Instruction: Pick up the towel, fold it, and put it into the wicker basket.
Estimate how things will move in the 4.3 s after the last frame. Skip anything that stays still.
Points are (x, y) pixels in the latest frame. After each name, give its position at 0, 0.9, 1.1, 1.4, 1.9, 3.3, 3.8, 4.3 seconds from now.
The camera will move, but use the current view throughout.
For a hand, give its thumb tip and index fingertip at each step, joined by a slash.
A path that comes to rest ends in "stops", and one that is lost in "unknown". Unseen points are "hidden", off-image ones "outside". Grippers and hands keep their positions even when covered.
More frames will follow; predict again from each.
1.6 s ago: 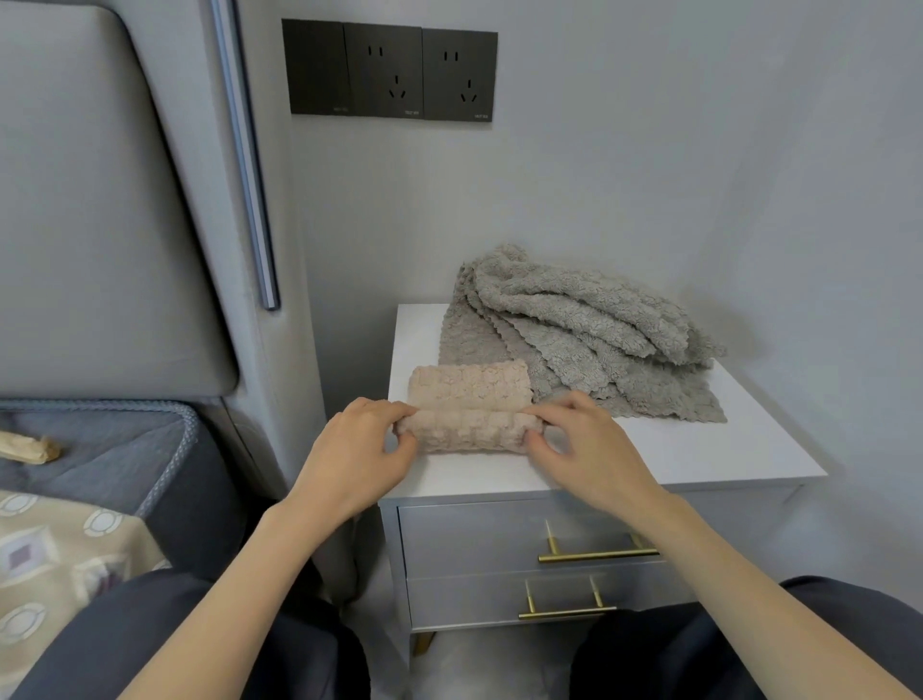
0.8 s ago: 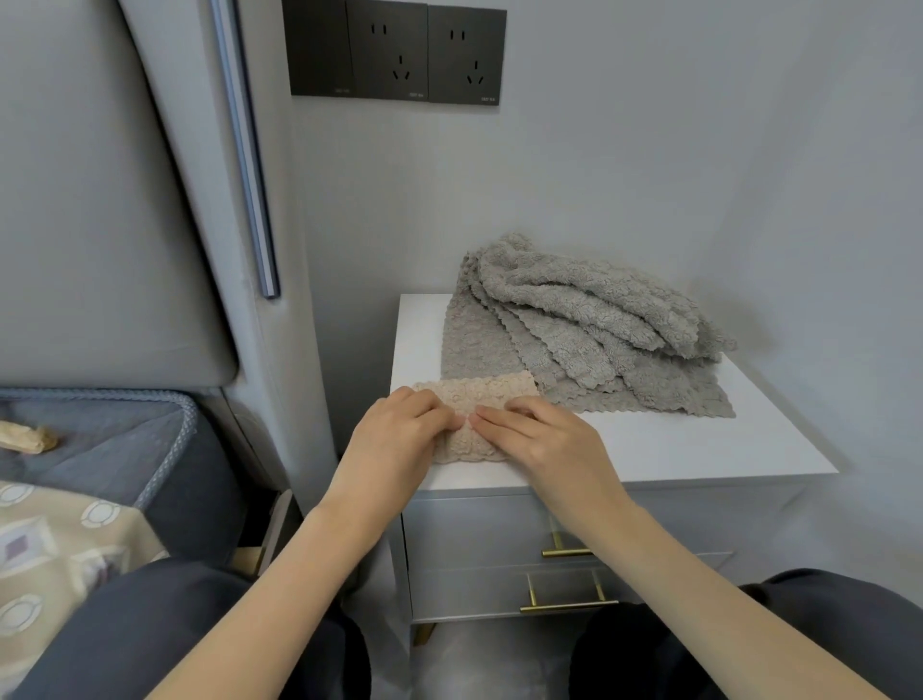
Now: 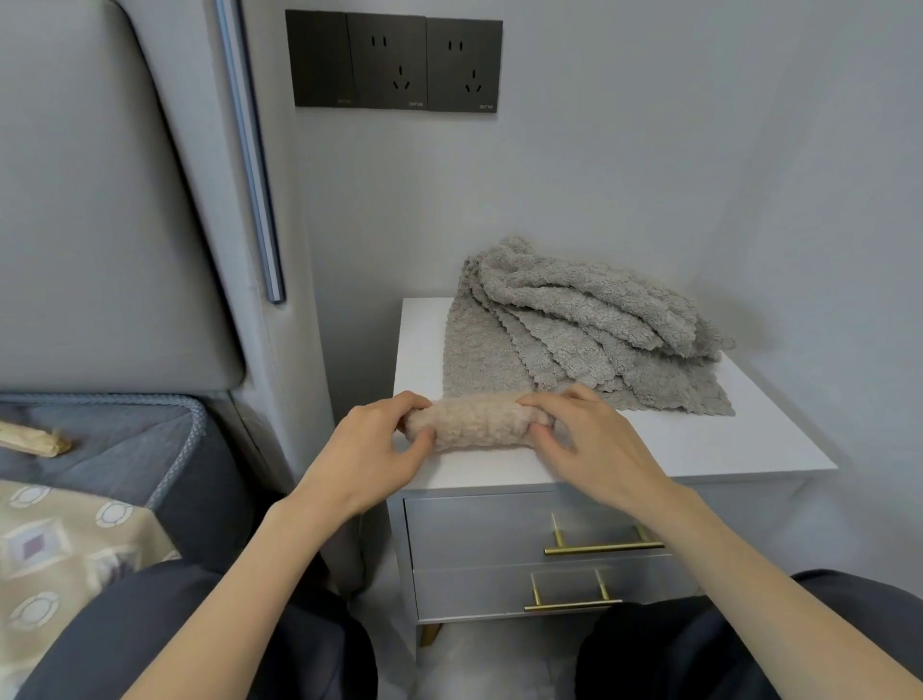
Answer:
beige towel: (477, 421) (471, 433) (471, 434) (486, 415) (617, 404) outside outside outside
left hand: (428, 427)/(434, 413) (430, 418)/(396, 444) (433, 423)/(407, 442) (445, 395)/(436, 408) (571, 352)/(567, 348) outside outside outside
right hand: (530, 423)/(515, 396) (514, 418)/(532, 429) (512, 418)/(523, 422) (532, 403)/(531, 403) (653, 409)/(660, 406) outside outside outside

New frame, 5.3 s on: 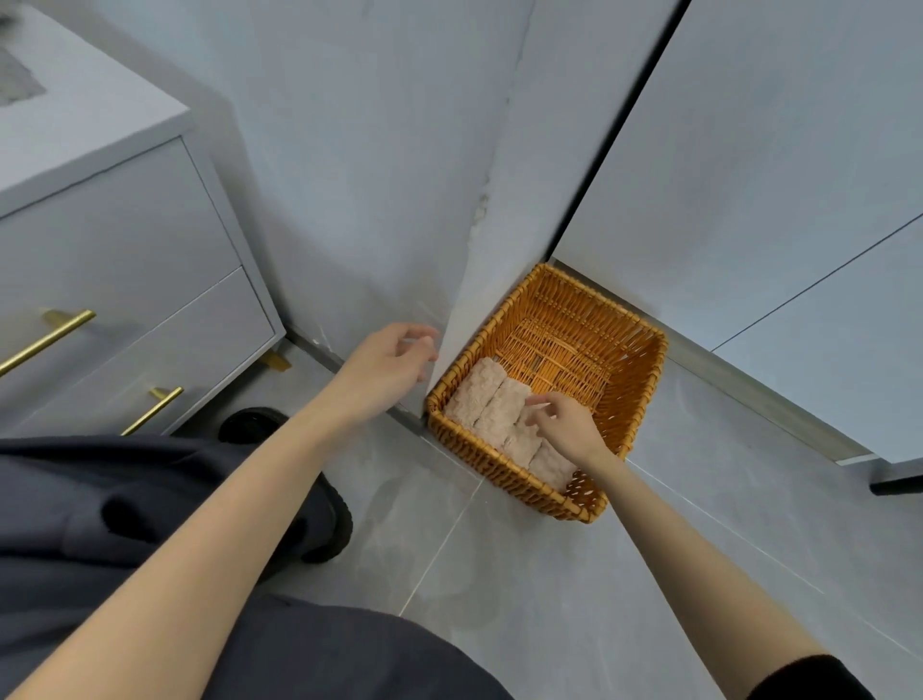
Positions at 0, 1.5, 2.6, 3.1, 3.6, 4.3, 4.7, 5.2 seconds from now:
right hand: (538, 412)/(525, 401) outside outside outside outside outside outside outside

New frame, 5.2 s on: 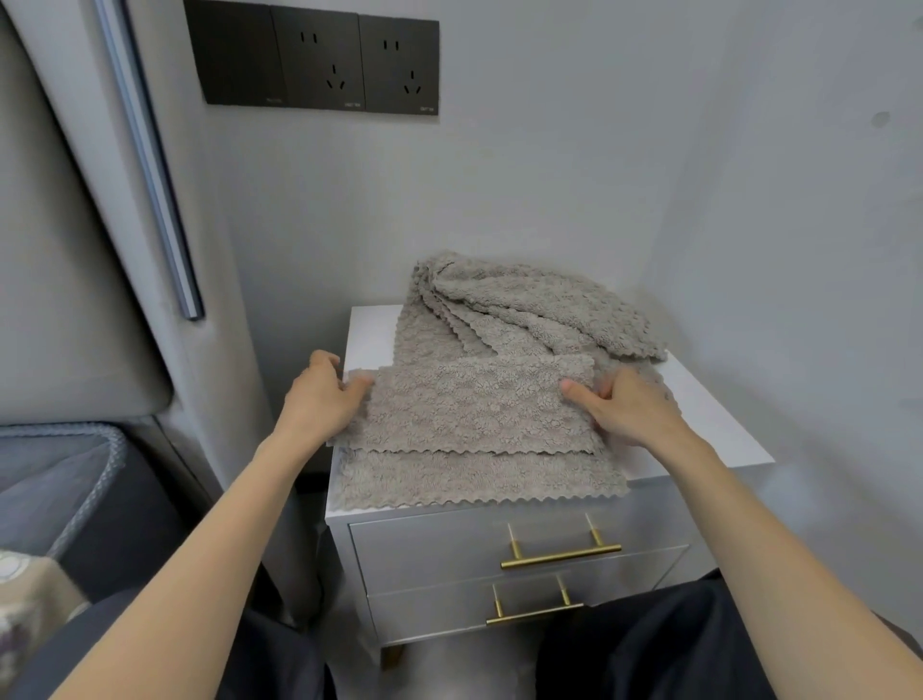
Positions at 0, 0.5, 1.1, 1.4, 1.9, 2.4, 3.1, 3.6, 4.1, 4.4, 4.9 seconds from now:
grey towel: (477, 427) (477, 426) (478, 435) (478, 437) (473, 438) (479, 438) (490, 436) (456, 403) (425, 382) (427, 397) (422, 393)
left hand: (369, 370)/(340, 360) (352, 355)/(344, 335) (359, 408)/(364, 389) (362, 421)/(364, 396) (459, 420)/(453, 377) (427, 422)/(410, 379) (420, 393)/(398, 362) (408, 409)/(377, 418) (408, 413)/(402, 419) (410, 432)/(374, 425) (417, 473)/(422, 436)
right hand: (557, 381)/(608, 410) (583, 362)/(598, 384) (592, 407)/(613, 420) (590, 418)/(612, 429) (480, 413)/(473, 376) (522, 423)/(522, 382) (577, 422)/(605, 438) (560, 315)/(546, 289) (442, 291)/(420, 255) (436, 332)/(407, 313) (475, 474)/(460, 457)

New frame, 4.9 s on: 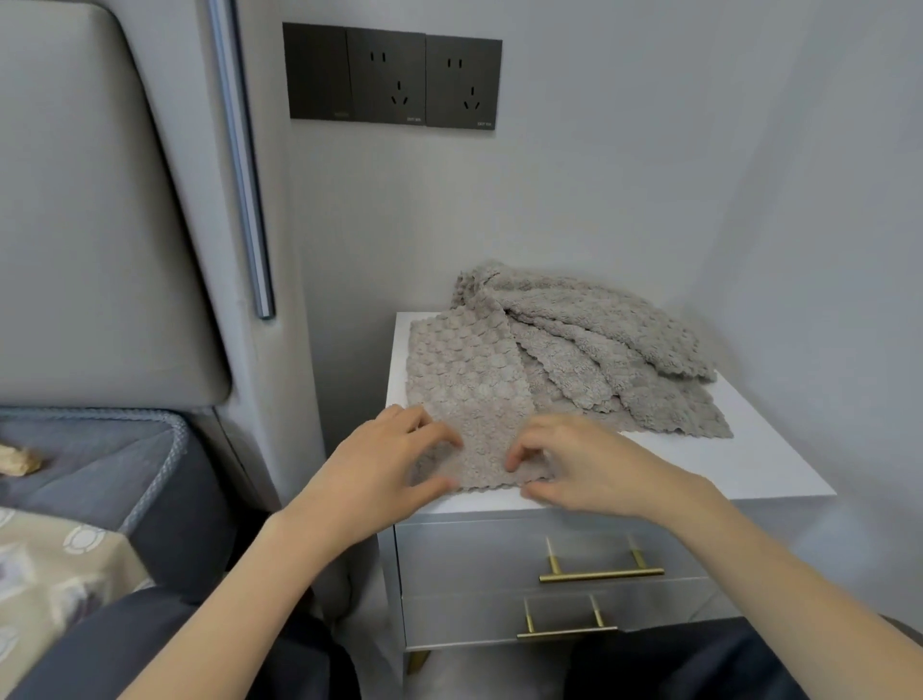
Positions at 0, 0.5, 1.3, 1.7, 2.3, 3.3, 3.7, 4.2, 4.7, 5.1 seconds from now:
grey towel: (470, 400) (468, 398) (468, 395) (468, 395) (466, 394) (465, 410) (463, 410) (464, 410) (468, 425) (466, 426)
left hand: (464, 479)/(469, 442) (435, 474)/(457, 441) (419, 434)/(429, 421) (431, 448)/(455, 445) (430, 451)/(439, 433) (411, 425)/(405, 425) (402, 466)/(436, 457) (416, 478)/(426, 452) (413, 445)/(417, 454) (420, 439)/(400, 446)
right hand: (520, 484)/(505, 466) (521, 452)/(515, 445) (525, 420)/(526, 415) (513, 453)/(493, 442) (512, 460)/(482, 437) (510, 427)/(524, 418) (489, 471)/(466, 454) (511, 470)/(493, 443) (525, 437)/(505, 428) (517, 431)/(517, 428)

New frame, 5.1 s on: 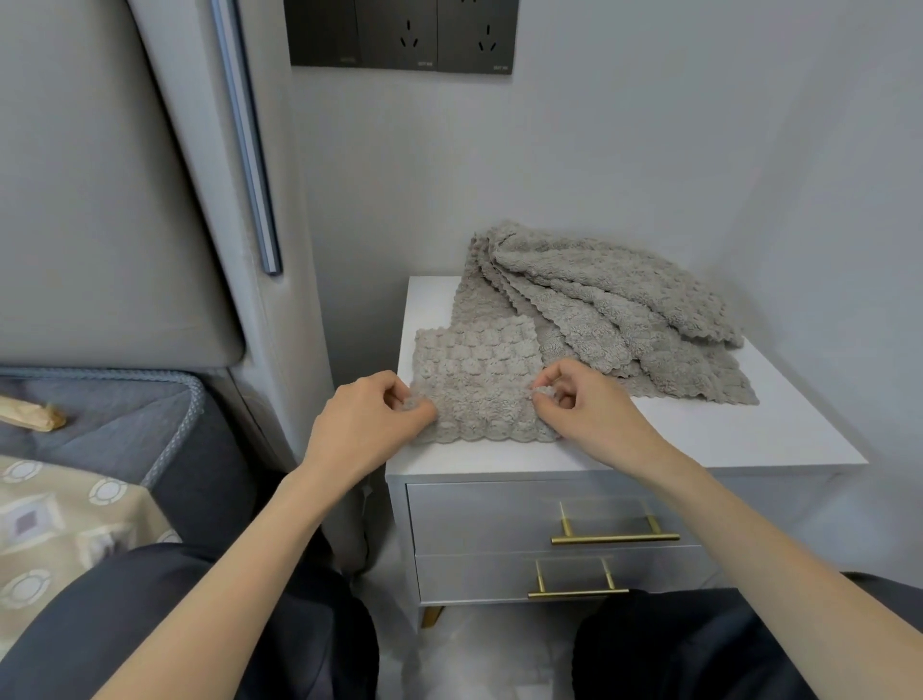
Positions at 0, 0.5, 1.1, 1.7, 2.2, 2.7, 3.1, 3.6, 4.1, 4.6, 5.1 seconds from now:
grey towel: (479, 388) (477, 385) (476, 386) (480, 401) (480, 399) (471, 400) (472, 397) (479, 412) (473, 409) (472, 415) (493, 397)
left hand: (432, 401)/(412, 407) (427, 414)/(459, 404) (433, 429)/(442, 397) (427, 399)/(434, 405) (422, 387)/(429, 368) (417, 412)/(433, 408) (441, 429)/(434, 387) (431, 385)/(437, 394) (443, 394)/(410, 413) (452, 432)/(431, 424) (471, 413)/(457, 395)
right hand: (531, 394)/(532, 391) (507, 415)/(481, 402) (524, 435)/(509, 394) (526, 396)/(519, 385) (530, 385)/(527, 358) (521, 434)/(492, 396) (523, 423)/(509, 381) (519, 392)/(504, 391) (511, 388)/(518, 402) (511, 410)/(539, 414) (541, 391)/(536, 366)

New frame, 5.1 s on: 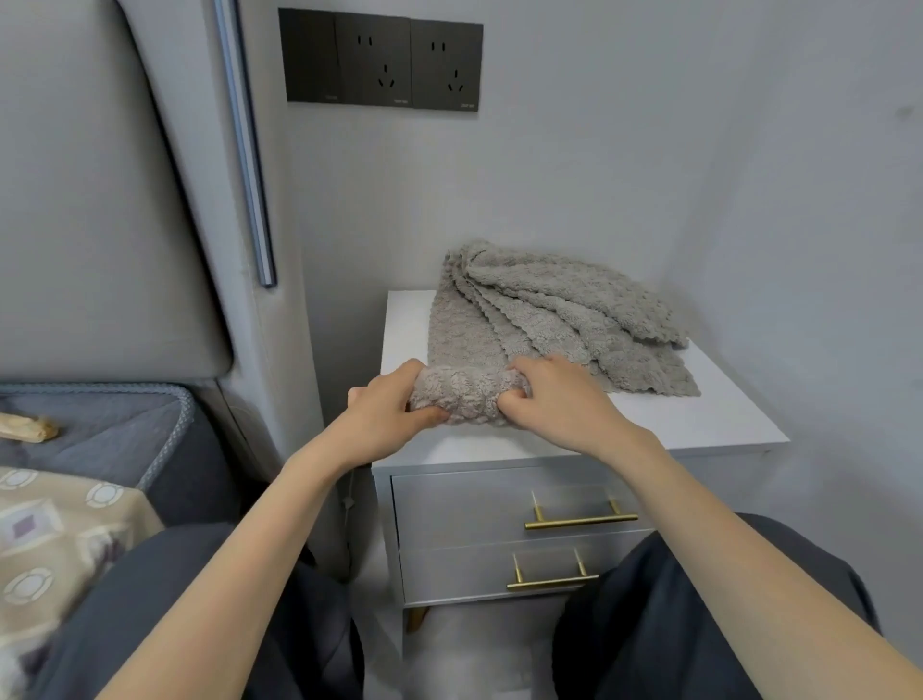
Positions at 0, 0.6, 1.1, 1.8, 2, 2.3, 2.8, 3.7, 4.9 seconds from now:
grey towel: (467, 394) (694, 395) outside outside outside outside outside outside outside
left hand: (448, 408)/(434, 393) (645, 353)/(639, 325) outside outside outside outside outside outside (874, 682)/(885, 681)
right hand: (509, 387)/(504, 366) (677, 364)/(653, 356) outside outside outside outside outside outside outside

